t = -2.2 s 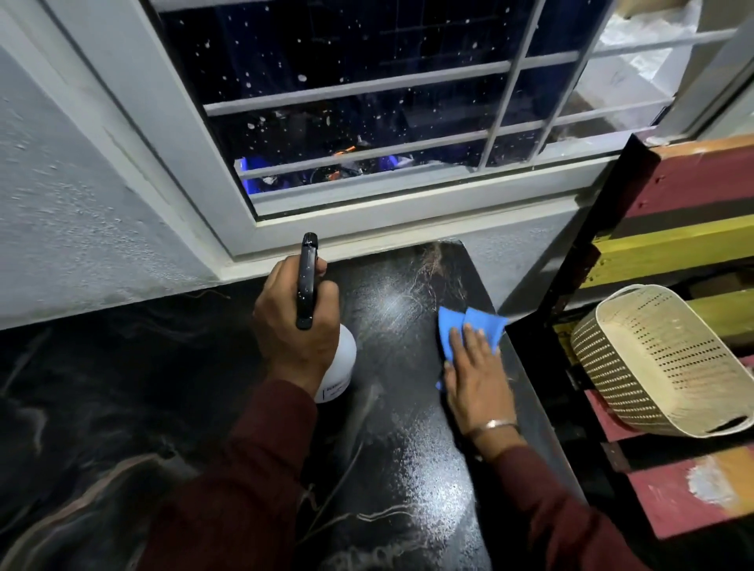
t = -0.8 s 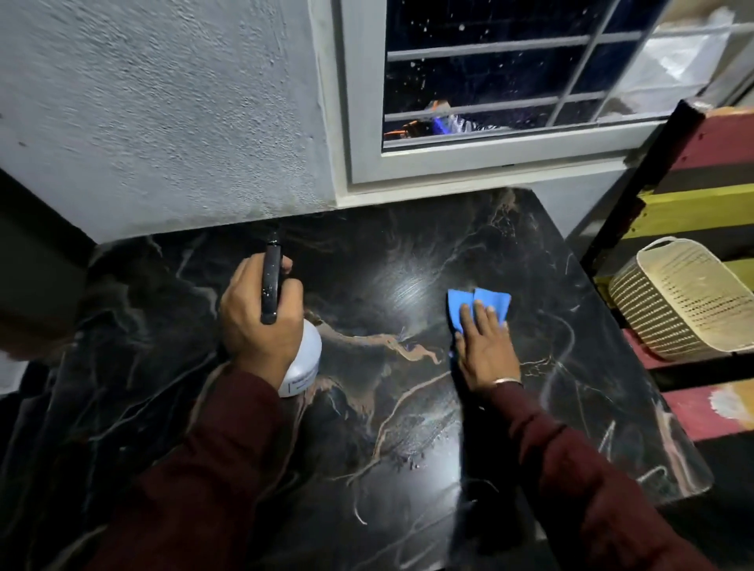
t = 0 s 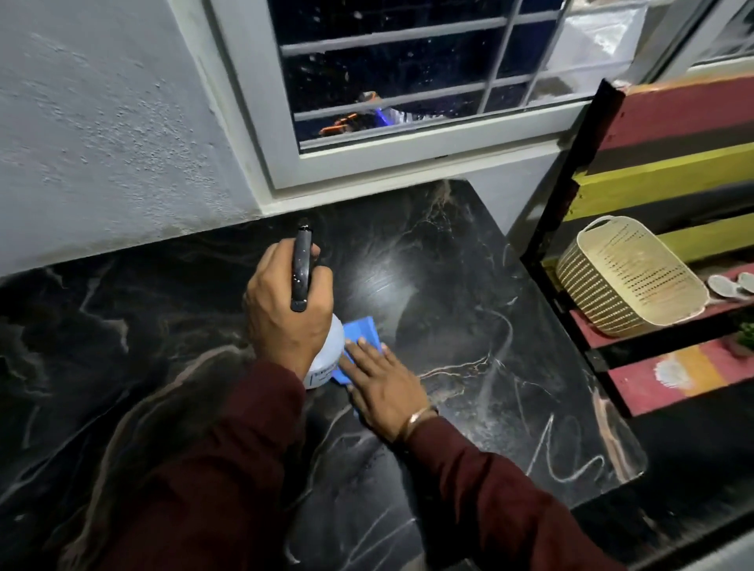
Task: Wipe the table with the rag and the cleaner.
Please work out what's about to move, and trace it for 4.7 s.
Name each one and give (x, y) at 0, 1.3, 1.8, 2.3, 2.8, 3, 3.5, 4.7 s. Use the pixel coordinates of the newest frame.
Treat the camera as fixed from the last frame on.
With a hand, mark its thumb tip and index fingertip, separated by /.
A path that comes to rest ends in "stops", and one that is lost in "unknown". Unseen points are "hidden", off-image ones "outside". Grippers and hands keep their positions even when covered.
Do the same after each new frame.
white spray bottle with black nozzle: (325, 341) (436, 284) (378, 329) (202, 415) outside outside outside outside
folded blue rag: (357, 344) (478, 247) (422, 279) (370, 295) (231, 365) (122, 449) (82, 415) (20, 339)
left hand: (314, 267)/(318, 257) (425, 228)/(427, 217) (365, 261)/(367, 252) (148, 353)/(157, 336) outside outside outside outside
right hand: (352, 387)/(345, 357) (466, 271)/(469, 252) (415, 313)/(416, 290) (355, 332)/(362, 306) (222, 412)/(230, 378) (119, 515)/(126, 468) (82, 468)/(94, 428) (31, 371)/(23, 346)

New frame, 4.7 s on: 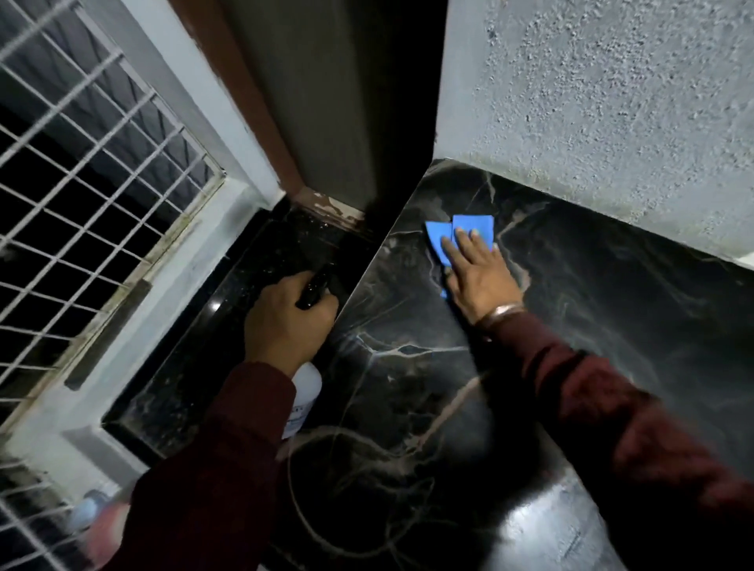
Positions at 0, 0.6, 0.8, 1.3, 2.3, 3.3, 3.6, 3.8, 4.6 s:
white spray bottle with black nozzle: (304, 384) (261, 427) (256, 438) (230, 477) (220, 536) outside outside outside outside
folded blue rag: (459, 238) (450, 275) (316, 376) (315, 373) (356, 392) (513, 427) outside (617, 478) (558, 568)
left hand: (329, 289)/(328, 297) (286, 322)/(280, 338) (277, 338)/(275, 339) (247, 373)/(250, 368) (225, 423)/(231, 419) (346, 492)/(340, 486) (422, 514)/(411, 518) (479, 530)/(461, 535) outside
right hand: (452, 271)/(452, 241) (427, 311)/(437, 277) (319, 431)/(311, 389) (309, 427)/(307, 379) (345, 443)/(352, 397) (520, 481)/(510, 432) outside (619, 538)/(607, 480) outside

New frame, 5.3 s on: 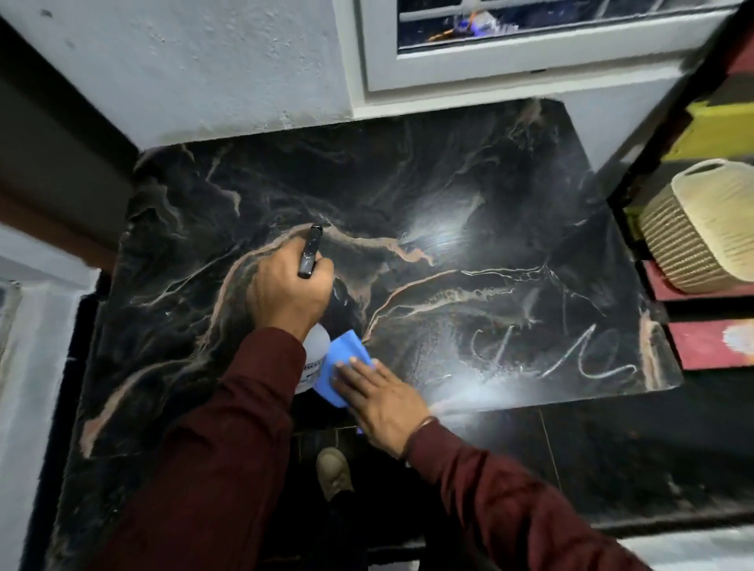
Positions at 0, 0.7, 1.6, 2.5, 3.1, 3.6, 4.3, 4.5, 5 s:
white spray bottle with black nozzle: (313, 344) (349, 346) (530, 337) (490, 269) (481, 217) (573, 249) (489, 232) (458, 219) (449, 195)
folded blue rag: (343, 367) (349, 375) (660, 347) (603, 245) (531, 204) (642, 290) (520, 257) (432, 288) (475, 230)
left hand: (320, 255)/(313, 270) (390, 263)/(374, 272) (585, 268)/(564, 275) (522, 190)/(504, 205) (520, 147)/(501, 155) (620, 185)/(605, 190) (533, 164)/(519, 171) (496, 145)/(481, 154) (471, 129)/(460, 137)
right hand: (352, 414)/(338, 380) (341, 418)/(338, 382) (624, 368)/(647, 350) (582, 272)/(587, 252) (519, 234)/(522, 215) (611, 310)/(626, 295) (492, 280)/(509, 261) (432, 326)/(425, 293) (469, 268)/(469, 238)

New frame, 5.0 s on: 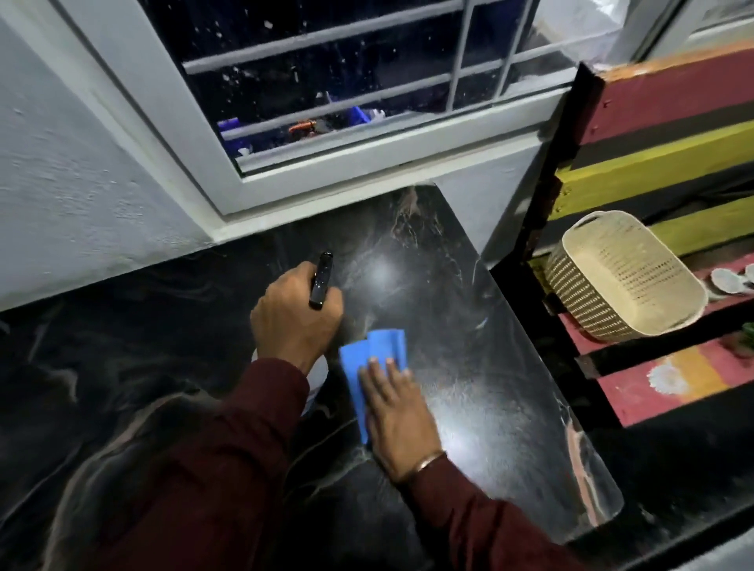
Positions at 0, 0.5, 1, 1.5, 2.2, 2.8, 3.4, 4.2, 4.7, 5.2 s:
white spray bottle with black nozzle: (315, 371) (341, 300) (321, 271) (297, 296) (288, 338) (106, 364) (122, 385) (107, 462) (134, 480) (166, 547)
folded blue rag: (372, 365) (461, 252) (426, 203) (318, 229) (464, 295) (198, 263) (314, 265) (423, 316) (260, 417) (486, 395)
left hand: (327, 284)/(316, 296) (348, 222)/(339, 234) (328, 198)/(321, 208) (297, 217)/(287, 230) (293, 251)/(284, 259) (97, 277)/(96, 279) (113, 293)/(108, 295) (109, 354)/(90, 376) (135, 363)/(118, 388) (176, 428)/(164, 443)
right hand: (372, 418)/(368, 374) (445, 277)/(455, 253) (403, 222)/(419, 200) (316, 253)/(313, 226) (444, 317)/(460, 298) (183, 298)/(188, 264) (296, 298)/(318, 274) (398, 342)/(419, 318) (277, 471)/(269, 429) (447, 421)/(475, 392)

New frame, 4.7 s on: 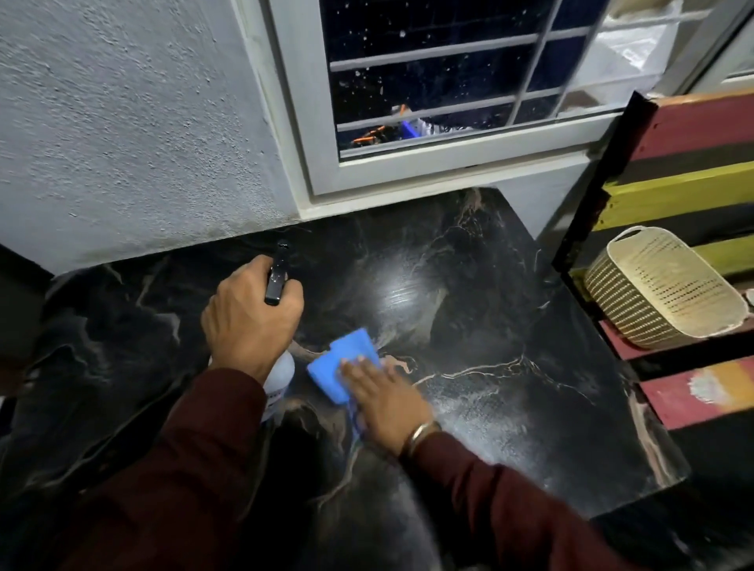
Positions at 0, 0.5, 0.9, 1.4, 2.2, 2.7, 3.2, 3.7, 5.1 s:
white spray bottle with black nozzle: (278, 372) (307, 427) (183, 497) (306, 497) (335, 521) outside outside (45, 417) outside
folded blue rag: (344, 364) (555, 354) (257, 445) (451, 395) (505, 477) (184, 488) (235, 448) (288, 290) (31, 368)
left hand: (287, 274)/(272, 292) (323, 326)/(310, 339) (209, 381)/(199, 383) (342, 392)/(330, 397) (373, 410)/(355, 420) (79, 470)/(83, 461) outside (27, 327)/(32, 335) outside
right hand: (361, 411)/(350, 376) (520, 373)/(539, 357) (228, 518)/(242, 467) (448, 442)/(447, 405) (466, 513)/(489, 474) outside/(168, 517) (204, 518)/(235, 459) (274, 318)/(286, 291) (45, 405)/(44, 390)

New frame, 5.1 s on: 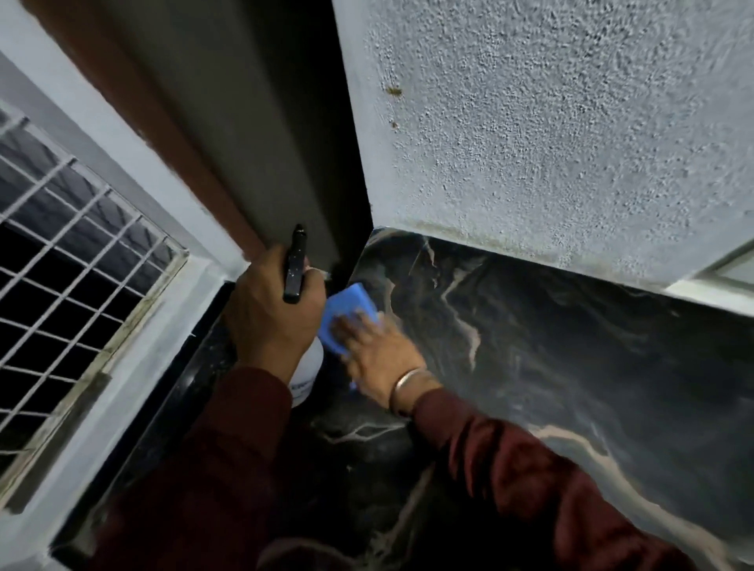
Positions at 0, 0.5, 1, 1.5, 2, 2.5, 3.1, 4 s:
white spray bottle with black nozzle: (306, 359) (230, 450) outside outside outside (306, 563) outside outside
folded blue rag: (348, 317) (302, 389) (285, 425) (316, 496) outside (422, 433) outside outside
left hand: (308, 264)/(300, 264) (235, 338)/(228, 343) (110, 463)/(116, 457) (124, 489)/(127, 487) (211, 493)/(207, 489) (338, 446)/(325, 441) (477, 495)/(459, 494) outside
right hand: (349, 364)/(343, 338) (294, 445)/(298, 403) (273, 481)/(285, 431) (320, 557)/(319, 501) outside (403, 488)/(419, 444) outside outside

